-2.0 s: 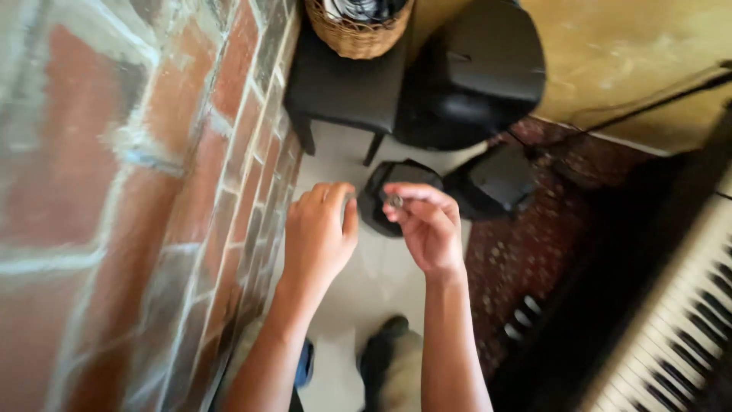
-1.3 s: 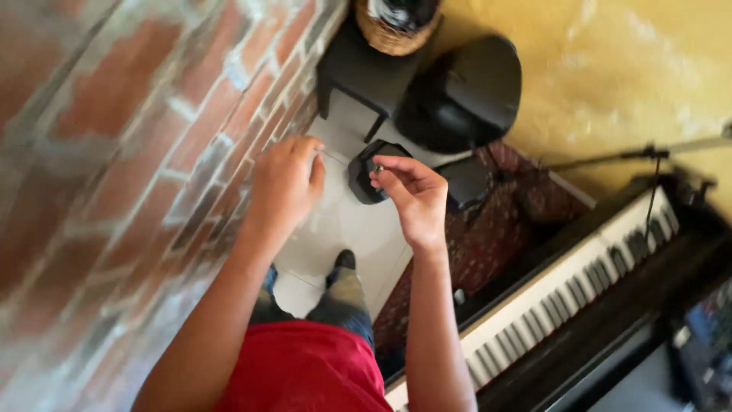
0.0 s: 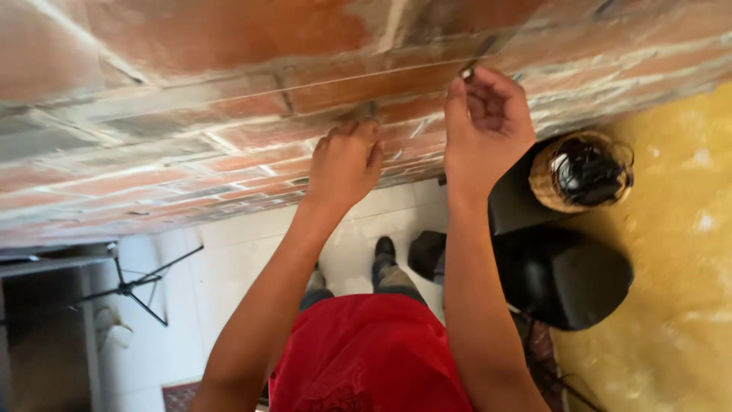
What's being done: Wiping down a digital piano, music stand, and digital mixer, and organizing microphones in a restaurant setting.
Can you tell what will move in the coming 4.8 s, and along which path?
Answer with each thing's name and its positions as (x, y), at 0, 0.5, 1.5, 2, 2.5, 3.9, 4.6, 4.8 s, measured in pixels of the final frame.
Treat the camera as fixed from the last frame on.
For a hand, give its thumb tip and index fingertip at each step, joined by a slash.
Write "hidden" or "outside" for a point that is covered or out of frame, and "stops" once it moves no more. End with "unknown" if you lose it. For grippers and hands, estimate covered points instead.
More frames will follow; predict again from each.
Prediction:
small metal screw cap: (467, 73) (473, 31) (473, 35) (473, 34) hidden hidden hidden hidden
left hand: (377, 146)/(371, 133) (398, 130)/(394, 113) (401, 122)/(398, 109) (409, 124)/(405, 107) (410, 127)/(405, 110) (501, 156)/(501, 144) (551, 194)/(559, 187) (532, 199)/(540, 193)
right hand: (456, 86)/(477, 71) (465, 47)/(482, 31) (464, 46)/(487, 34) (459, 50)/(486, 34) (457, 55)/(475, 41) (614, 138)/(621, 137) (591, 217)/(600, 215) (568, 221)/(577, 220)

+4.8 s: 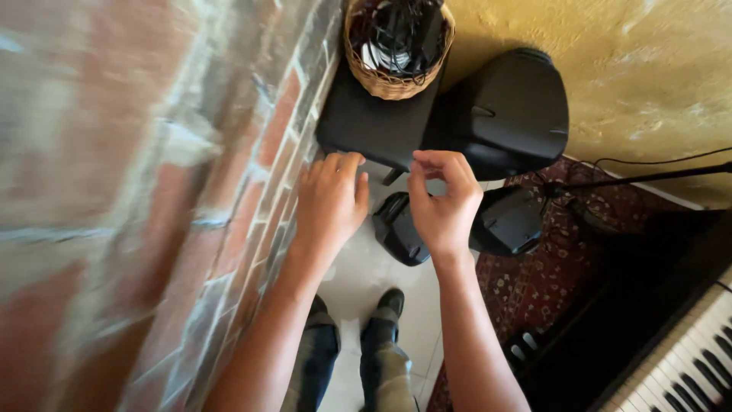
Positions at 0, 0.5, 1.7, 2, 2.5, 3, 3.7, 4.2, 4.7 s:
left hand: (362, 179)/(359, 163) (356, 173)/(353, 163) (331, 192)/(328, 184) (329, 197)/(326, 187) (328, 210)/(328, 206) (340, 206)/(342, 203) (350, 215)/(355, 207) (367, 252)/(368, 239) (195, 392)/(193, 360)
right hand: (415, 166)/(420, 157) (392, 164)/(393, 159) (351, 186)/(351, 182) (349, 187)/(348, 183) (351, 190)/(351, 187) (335, 200)/(334, 195) (365, 212)/(364, 199) (389, 278)/(385, 257) outside

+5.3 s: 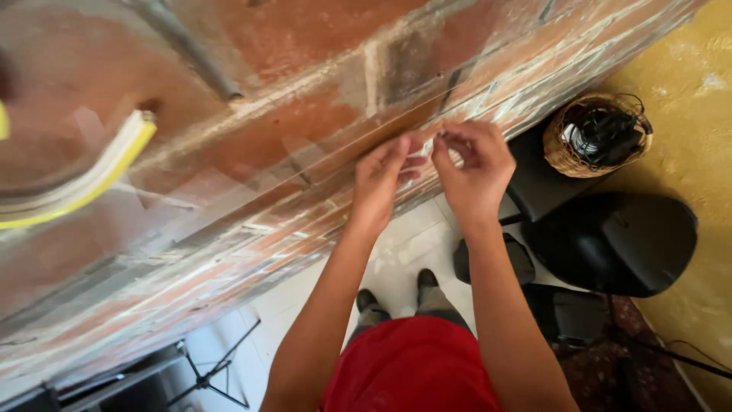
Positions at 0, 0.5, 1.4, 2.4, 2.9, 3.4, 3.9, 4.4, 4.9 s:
small metal screw cap: (440, 132) (448, 85) (444, 78) (445, 75) (445, 75) hidden hidden hidden hidden
left hand: (402, 144)/(416, 142) (411, 114)/(434, 120) (410, 111)/(433, 118) (411, 109)/(431, 116) (410, 161)/(405, 144) (301, 296)/(279, 283) outside outside outside
right hand: (435, 142)/(447, 125) (445, 98)/(459, 79) (438, 91)/(455, 74) (444, 101)/(473, 73) (457, 145)/(464, 134) (327, 269)/(322, 262) outside outside outside

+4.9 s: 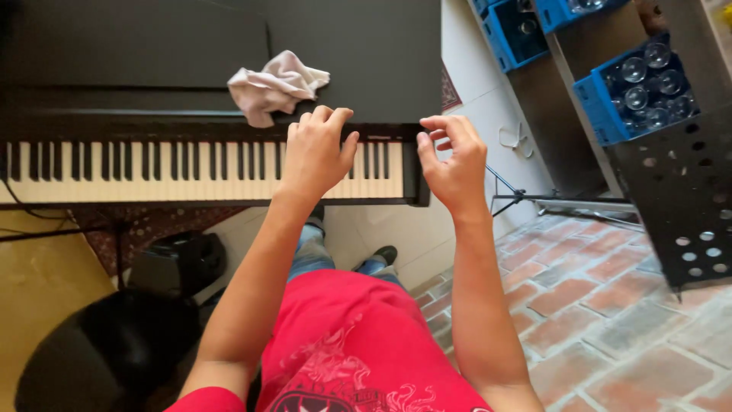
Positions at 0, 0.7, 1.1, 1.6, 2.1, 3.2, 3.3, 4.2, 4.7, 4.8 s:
pale pink cloth: (274, 87) (286, 78) (289, 79) (349, 91) (601, 197) (729, 233) outside (662, 210) (638, 218) (627, 217)
black perforated music stand: (681, 200) (681, 200) (681, 200) (681, 200) (681, 200) (681, 200) (681, 200) (681, 200) outside outside
left hand: (354, 136)/(348, 116) (282, 102)/(281, 73) (282, 101)/(274, 99) (392, 108)/(394, 103) (569, 196)/(579, 187) (688, 185)/(728, 179) (715, 177)/outside (618, 168)/(619, 139) (597, 159)/(585, 150) (585, 156)/(580, 148)
right hand: (423, 135)/(425, 123) (325, 92)/(327, 83) (318, 90)/(319, 78) (387, 123)/(397, 107) (632, 199)/(634, 198) outside outside (659, 246)/(666, 253) (627, 250)/(623, 258) (612, 246)/(610, 249)

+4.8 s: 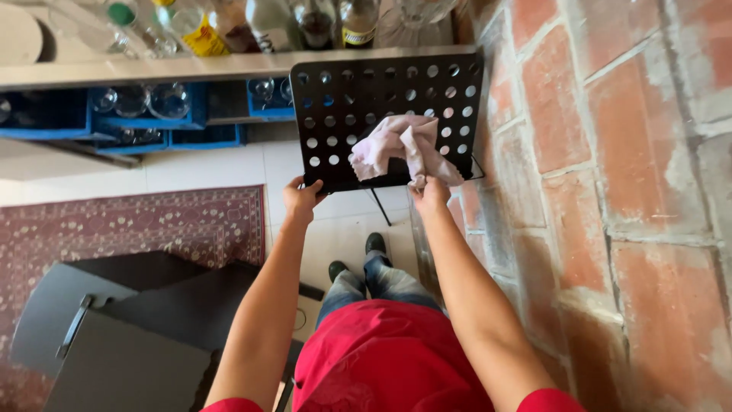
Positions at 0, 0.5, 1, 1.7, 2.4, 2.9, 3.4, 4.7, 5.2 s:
pale pink cloth: (401, 148) (361, 157) (325, 159) (264, 147) (170, 153) (110, 160) (61, 171) outside outside
black perforated music stand: (387, 121) (343, 131) (303, 131) (222, 126) (122, 138) (64, 155) (4, 183) outside outside
left hand: (319, 182)/(311, 178) (278, 203)/(272, 197) (240, 221)/(230, 213) (192, 250)/(180, 246) (118, 262)/(107, 260) (69, 271)/(55, 273) (36, 289)/(24, 294) outside outside
right hand: (423, 175)/(428, 172) (392, 180)/(388, 161) (366, 179)/(359, 161) (306, 152)/(292, 143) (211, 148)/(190, 130) (144, 147)/(128, 131) (92, 150)/(82, 137) outside outside

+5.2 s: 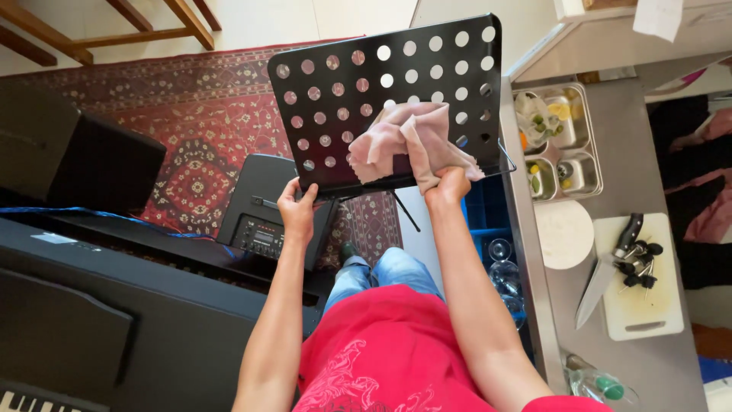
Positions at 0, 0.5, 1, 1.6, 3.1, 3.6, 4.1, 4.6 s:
pale pink cloth: (411, 141) (398, 102) (374, 41) (372, 18) (137, 50) (32, 158) (15, 199) (50, 204)
black perforated music stand: (389, 108) (375, 71) (348, 9) outside (93, 53) (13, 189) (0, 231) (35, 234)
left hand: (315, 185)/(310, 179) (309, 156)/(303, 150) (299, 105)/(290, 98) (304, 84)/(298, 79) (179, 131)/(174, 136) (139, 190)/(141, 198) (121, 213)/(126, 224) (144, 220)/(152, 225)
right hand: (442, 170)/(443, 152) (437, 126)/(437, 109) (416, 52)/(413, 35) (409, 30)/(406, 12) (170, 18)/(159, 17) (17, 112)/(9, 123) outside (10, 164)/(13, 173)

